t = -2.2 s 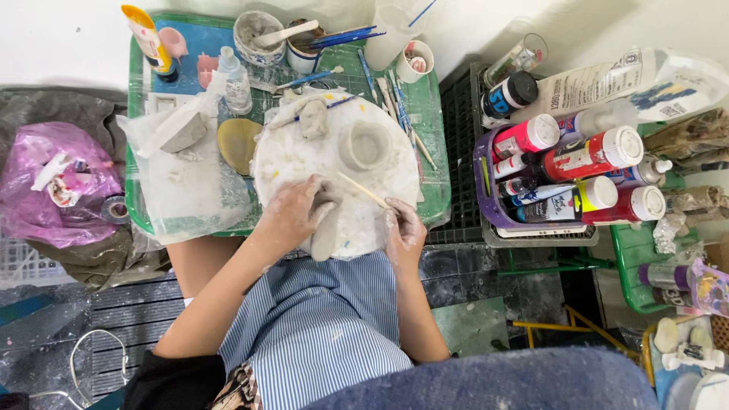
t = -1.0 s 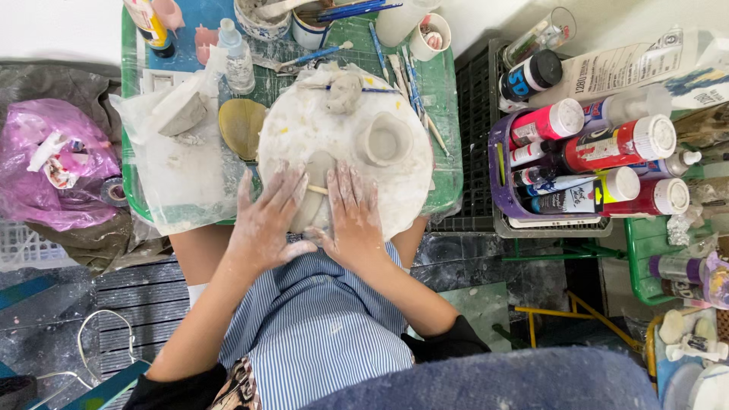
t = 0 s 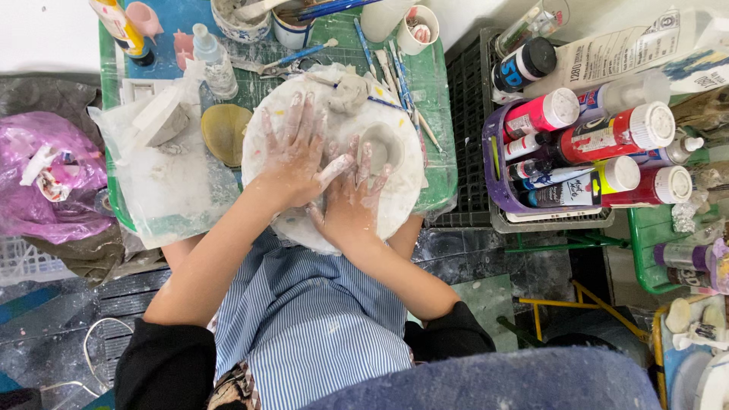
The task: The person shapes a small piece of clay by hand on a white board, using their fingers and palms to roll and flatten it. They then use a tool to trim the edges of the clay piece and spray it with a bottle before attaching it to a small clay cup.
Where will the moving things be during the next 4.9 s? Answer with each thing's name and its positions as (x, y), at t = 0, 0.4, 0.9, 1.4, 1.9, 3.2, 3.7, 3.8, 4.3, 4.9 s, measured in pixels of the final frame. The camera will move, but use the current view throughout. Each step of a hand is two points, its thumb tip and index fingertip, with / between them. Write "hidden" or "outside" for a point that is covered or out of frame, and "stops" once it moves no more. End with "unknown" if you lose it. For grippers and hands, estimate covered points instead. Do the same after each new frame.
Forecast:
flat gray clay strip: (322, 182) (325, 190) (312, 203) (325, 215) (330, 215) (300, 191) (317, 200) (317, 200) (303, 194) (303, 199)
wooden modeling stick: (314, 189) (313, 194) (311, 200) (359, 195) (388, 181) (347, 188) (339, 193) (331, 199) (303, 179) (299, 174)
left hand: (345, 165)/(321, 111) (353, 157)/(329, 104) (304, 256)/(295, 193) (308, 183)/(316, 159) (329, 200)/(320, 170) (288, 193)/(270, 170) (310, 279)/(305, 255) (298, 252)/(286, 221) (311, 230)/(282, 174) (327, 253)/(284, 180)
right hand: (311, 208)/(335, 156) (313, 207)/(336, 166) (329, 234)/(326, 201) (379, 211)/(384, 196) (397, 201)/(405, 189) (363, 210)/(371, 200) (364, 210)/(366, 198) (356, 208)/(353, 192) (318, 197)/(319, 169) (316, 206)/(312, 167)

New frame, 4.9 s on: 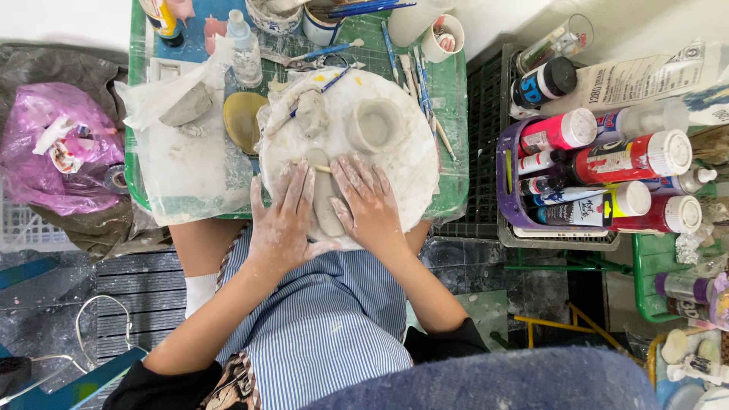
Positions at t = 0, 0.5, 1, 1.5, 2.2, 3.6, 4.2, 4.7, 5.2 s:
flat gray clay strip: (325, 194) (323, 183) (321, 189) (325, 192) (328, 192) (314, 214) (361, 231) (354, 232) (357, 227)
wooden modeling stick: (322, 169) (324, 153) (323, 164) hidden hidden (405, 159) (413, 139) stops
left hand: (342, 249)/(308, 173) (345, 210)/(311, 141) (337, 225)/(305, 160) (346, 230)/(318, 156) (338, 205)/(321, 154) (303, 204)/(277, 162) (337, 236)/(332, 212) (337, 237)/(326, 208) (344, 235)/(339, 213)
right hand: (335, 202)/(336, 162) (326, 200)/(338, 152) (332, 200)/(332, 172) (328, 201)/(334, 162) (345, 200)/(340, 167) (418, 189)/(422, 178) (370, 246)/(379, 217) (371, 246)/(381, 224) (375, 242)/(382, 208)

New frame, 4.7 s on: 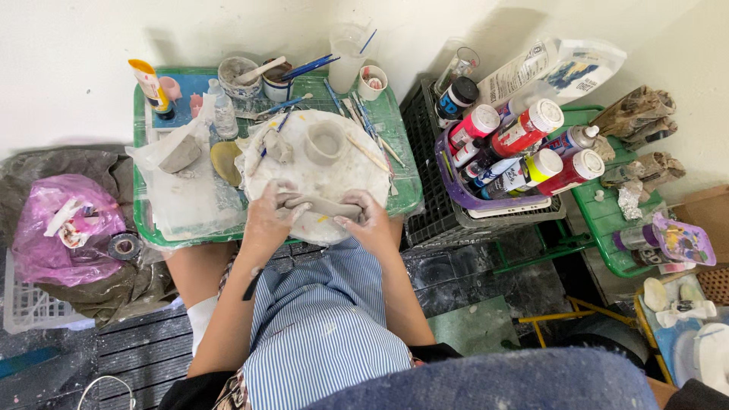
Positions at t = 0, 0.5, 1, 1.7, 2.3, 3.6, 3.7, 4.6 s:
flat gray clay strip: (321, 206) (323, 203) (328, 183) (337, 141) (337, 133) (317, 176) (316, 177) (309, 182)
left hand: (307, 208)/(294, 187) (313, 207)/(307, 193) (319, 195)/(315, 175) (314, 137)/(317, 123) (307, 133)/(315, 118) (314, 203)/(313, 167) (312, 205)/(311, 168) (300, 204)/(292, 172)
right hand: (339, 220)/(344, 200) (340, 213)/(342, 186) (346, 192)/(350, 167) (368, 151)/(366, 139) (369, 139)/(366, 126) (318, 207)/(322, 171) (317, 207)/(322, 171) (327, 208)/(331, 171)

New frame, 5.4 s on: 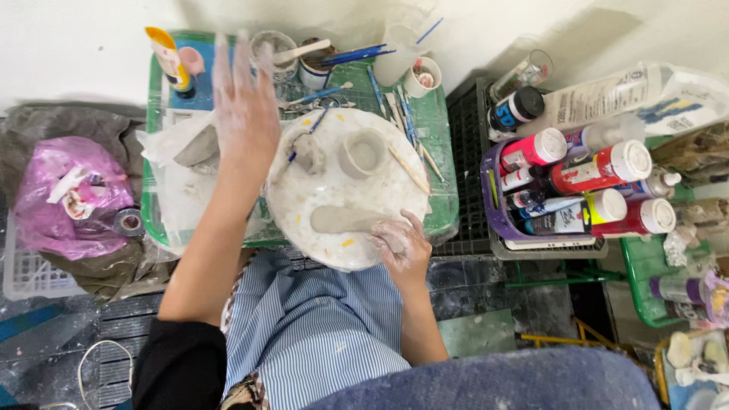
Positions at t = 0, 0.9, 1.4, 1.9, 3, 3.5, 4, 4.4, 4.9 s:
flat gray clay strip: (350, 220) (336, 207) (339, 208) (333, 209) (345, 208) (342, 206) (353, 211) (354, 214) (343, 208)
small clear spray bottle with blue top: hidden (381, 223) (379, 244) (366, 214) (406, 226) (414, 225) stops
left hand: (262, 98)/(263, 55) (327, 232)/(314, 181) (315, 228)/(309, 186) (322, 229)/(306, 185) (314, 229)/(305, 190) (317, 228)/(307, 195) (362, 247)/(329, 197) (394, 268)/(355, 203) (417, 278)/(390, 212)
right hand: (376, 236)/(380, 230) (358, 231)/(386, 195) (371, 245)/(365, 192) (380, 251)/(343, 203) (409, 235)/(389, 207) (376, 220)/(346, 205) (406, 230)/(419, 197) (411, 226)/(429, 190) (402, 230)/(420, 192)

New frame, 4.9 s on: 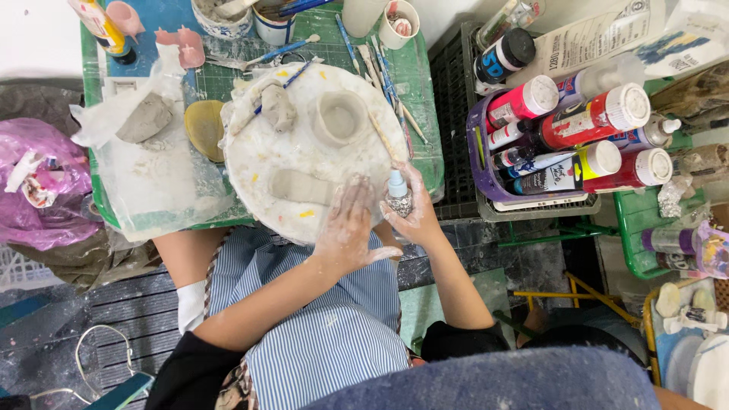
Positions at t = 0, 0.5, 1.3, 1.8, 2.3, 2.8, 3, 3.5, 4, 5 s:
flat gray clay strip: (314, 189) (318, 191) (316, 191) (312, 190) (311, 187) (313, 190) (313, 190) (314, 187) (326, 191) (330, 192)
small clear spray bottle with blue top: (399, 195) (397, 202) (394, 207) (399, 208) (400, 208) (403, 206) (403, 206) (402, 204) (385, 202) (400, 183)
left hand: (399, 255)/(367, 189) (336, 240)/(298, 176) (342, 236)/(312, 172) (319, 236)/(286, 172) (358, 274)/(336, 195) (378, 277)/(348, 203) (367, 284)/(347, 206) (385, 268)/(360, 196) (243, 220)/(212, 176) (305, 218)/(287, 185)
right hand: (382, 206)/(397, 164) (381, 207)/(396, 165) (376, 212)/(394, 171) (382, 214)/(399, 173) (382, 215)/(400, 173) (385, 209)/(405, 169) (386, 210)/(404, 167) (384, 211)/(402, 169) (369, 207)/(360, 173) (386, 192)/(400, 151)

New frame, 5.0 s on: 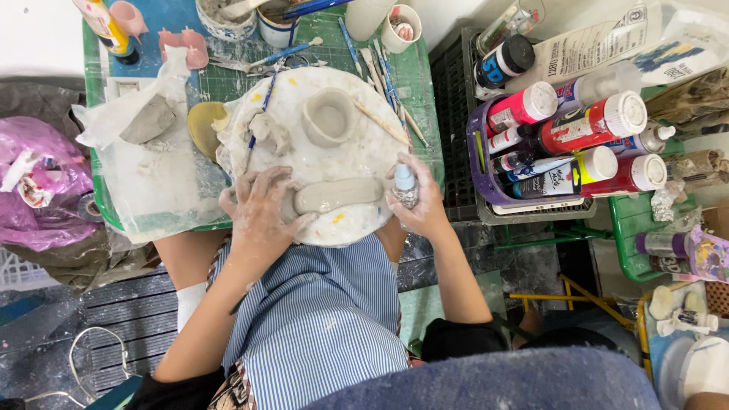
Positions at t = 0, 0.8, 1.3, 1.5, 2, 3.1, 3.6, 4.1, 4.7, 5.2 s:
flat gray clay strip: (335, 195) (330, 196) (325, 197) (326, 194) (322, 209) (186, 224) (315, 228) (339, 214) (352, 192) (352, 158)
small clear spray bottle with blue top: (406, 187) (403, 183) (413, 174) (424, 165) (297, 89) (201, 74) stops
left hand: (310, 220)/(292, 187) (305, 201)/(280, 156) (304, 195)/(293, 159) (311, 203)/(297, 170) (302, 218)/(301, 200) (192, 228)/(183, 210) (307, 239)/(305, 218) (316, 222)/(311, 190) (306, 200)/(320, 180) (309, 162)/(316, 148)
right hand: (390, 195)/(405, 154) (387, 184)/(385, 166) (402, 170)/(410, 145) (403, 162)/(435, 135) (284, 109)/(292, 51) (295, 235)/(284, 211) (323, 245)/(331, 204) (374, 229)/(366, 215) (390, 198)/(383, 182) (387, 169)/(386, 152)

